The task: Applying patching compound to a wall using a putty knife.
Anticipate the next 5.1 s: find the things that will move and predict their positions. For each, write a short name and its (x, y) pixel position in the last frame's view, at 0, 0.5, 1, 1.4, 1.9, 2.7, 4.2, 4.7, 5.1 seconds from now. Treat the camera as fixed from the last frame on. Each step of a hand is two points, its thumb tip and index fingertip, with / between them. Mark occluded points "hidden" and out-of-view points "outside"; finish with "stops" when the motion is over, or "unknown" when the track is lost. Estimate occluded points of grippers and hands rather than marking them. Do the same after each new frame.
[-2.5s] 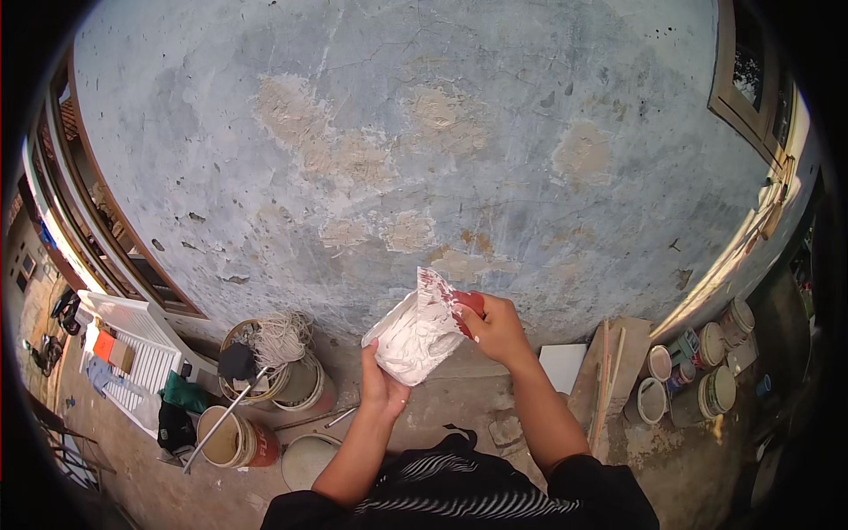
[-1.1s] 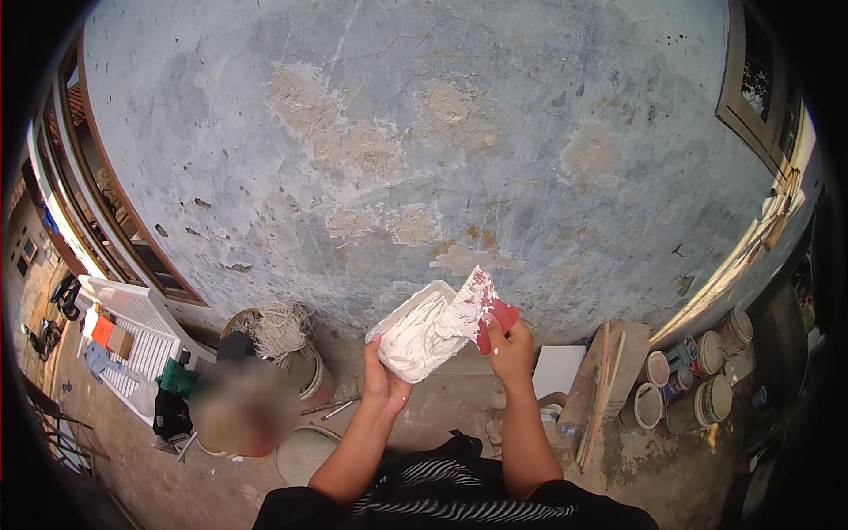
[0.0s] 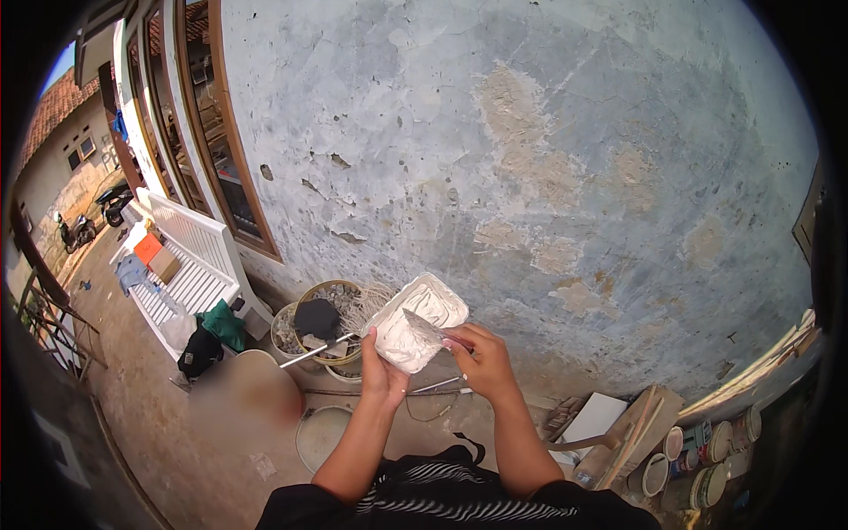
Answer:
white plastic tub of patching compound: (415, 323) (382, 316) (352, 308) (372, 302) (395, 294) (405, 295) (563, 425) (628, 485) (650, 474)
red putty knife: (436, 333) (360, 299) (390, 301) (441, 311) (456, 268) (449, 261) (594, 436) (666, 506) (671, 491)
right hand: (451, 345)/(447, 334) (362, 306)/(361, 296) (407, 307)/(394, 293) (468, 316)/(449, 306) (466, 270)/(462, 266) (462, 274)/(463, 269) (588, 450)/(589, 446) (661, 519)/(662, 516) (667, 500)/(668, 497)

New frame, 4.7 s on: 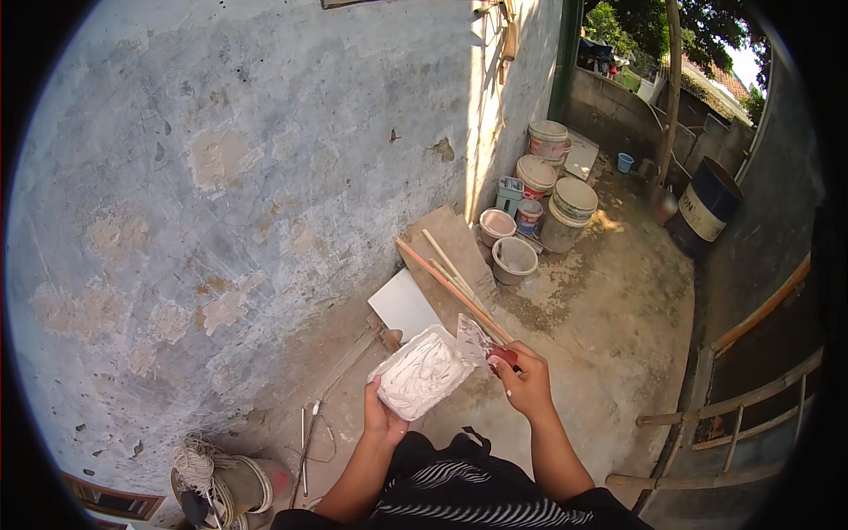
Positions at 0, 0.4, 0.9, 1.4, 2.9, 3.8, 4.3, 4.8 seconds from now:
white plastic tub of patching compound: (421, 372) (440, 330) (417, 296) (406, 260) hidden (278, 215) hidden hidden
red putty knife: (482, 347) (477, 322) (446, 294) (448, 258) (402, 188) (301, 81) (274, 55) (257, 74)
left hand: (377, 374)/(403, 361) (403, 330)/(422, 323) (383, 301)/(401, 295) (373, 272)/(387, 262) unknown
right hand: (495, 361)/(493, 356) (483, 334)/(482, 329) (469, 294)/(458, 284) (475, 253)/(457, 249) (422, 184)/(411, 185) (314, 83)/(312, 79) (280, 66)/(283, 64) (271, 85)/(265, 72)

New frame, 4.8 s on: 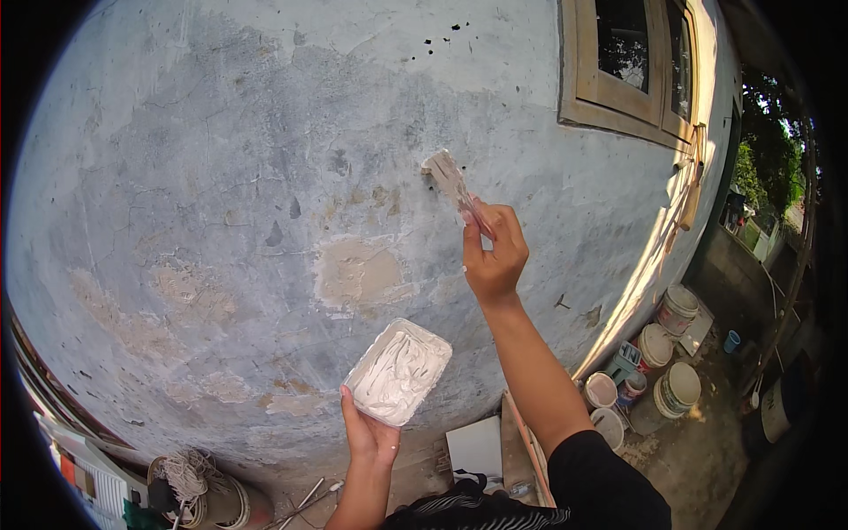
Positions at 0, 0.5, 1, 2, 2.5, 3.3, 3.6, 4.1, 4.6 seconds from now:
white plastic tub of patching compound: hidden hidden hidden (389, 363) (365, 366) (369, 389) (367, 388) hidden hidden
red putty knife: (457, 192) (455, 198) (409, 222) (434, 374) (480, 339) (400, 203) (398, 206) (425, 201) (429, 240)
right hand: (470, 218)/(472, 198) (470, 220)/(470, 202) (435, 250)/(422, 235) (470, 370)/(445, 371) (508, 346)/(493, 341) (412, 235)/(392, 218) (410, 238)/(393, 222) (442, 227)/(426, 211) (449, 260)/(432, 244)

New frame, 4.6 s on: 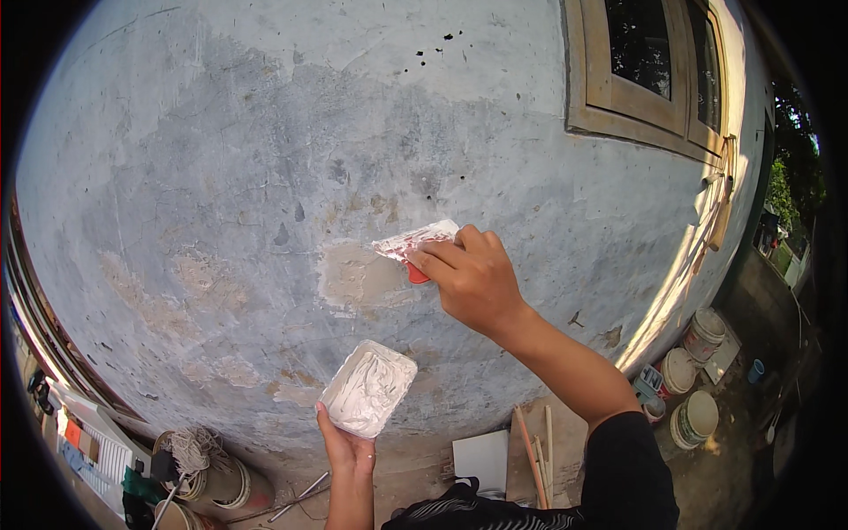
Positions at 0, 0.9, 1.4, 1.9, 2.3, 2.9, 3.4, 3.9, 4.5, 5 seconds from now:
white plastic tub of patching compound: hidden (388, 369) (397, 377) (407, 380) (414, 383) (405, 380) (392, 383) (379, 385) stops
red putty knife: (420, 248) (435, 400) (464, 348) (469, 353) (497, 331) (518, 203) (480, 203) (426, 211) (458, 191) (428, 201)
right hand: (439, 268)/(422, 252) (474, 405)/(450, 401) (481, 357)/(482, 348) (485, 357)/(486, 352) (513, 335)/(512, 325) (527, 227)/(541, 219) (486, 220)/(492, 211) (445, 242)/(433, 228) (483, 220)/(479, 209) (443, 235)/(439, 229)

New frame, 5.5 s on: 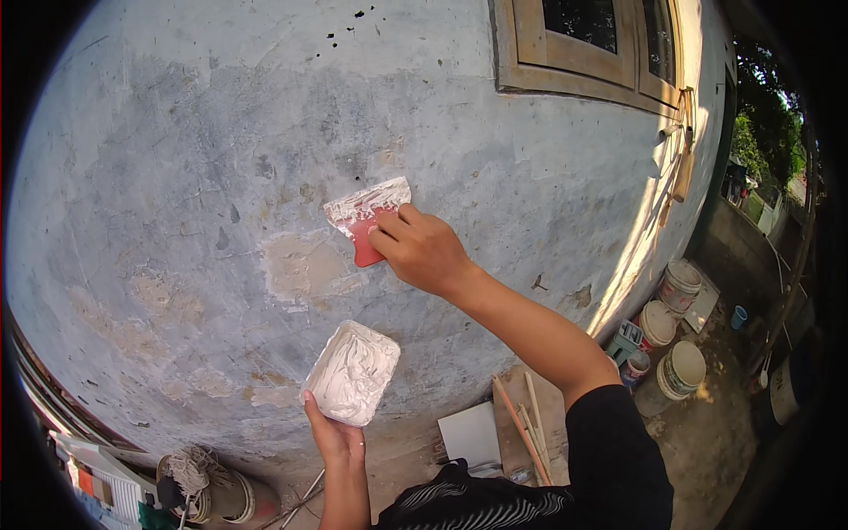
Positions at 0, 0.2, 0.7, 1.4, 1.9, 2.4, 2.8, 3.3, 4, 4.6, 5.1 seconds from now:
red putty knife: (371, 217) (370, 234) (366, 207) (365, 208) (370, 215) (356, 209) (341, 219) (338, 223) (405, 180) (404, 181) (416, 216)
right hand: (391, 240)/(389, 241) (402, 250)/(397, 248) (393, 231)/(385, 228) (399, 227)/(388, 225) (402, 237)/(394, 237) (392, 229)/(386, 230) (374, 238)/(365, 236) (368, 247)/(361, 246) (415, 193)/(417, 185) (409, 192)/(412, 191) (417, 227)/(422, 224)

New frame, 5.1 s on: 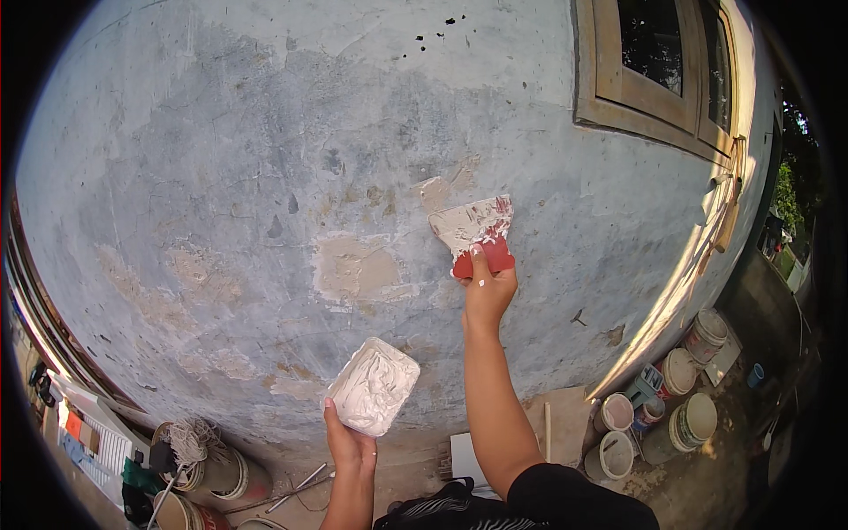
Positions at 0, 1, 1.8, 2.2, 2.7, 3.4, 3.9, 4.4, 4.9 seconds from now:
white plastic tub of patching compound: (374, 387) hidden (381, 371) (357, 369) hidden hidden hidden hidden hidden
red putty knife: (477, 235) (482, 257) (455, 380) (505, 331) (448, 190) (465, 203) (471, 215) (490, 200) (487, 212)
right hand: (477, 246)/(481, 244) (487, 265)/(488, 262) (466, 383)/(462, 377) (512, 344)/(514, 334) (464, 219)/(449, 196) (478, 232)/(463, 210) (483, 243)/(467, 222) (502, 222)/(489, 198) (484, 233)/(477, 209)

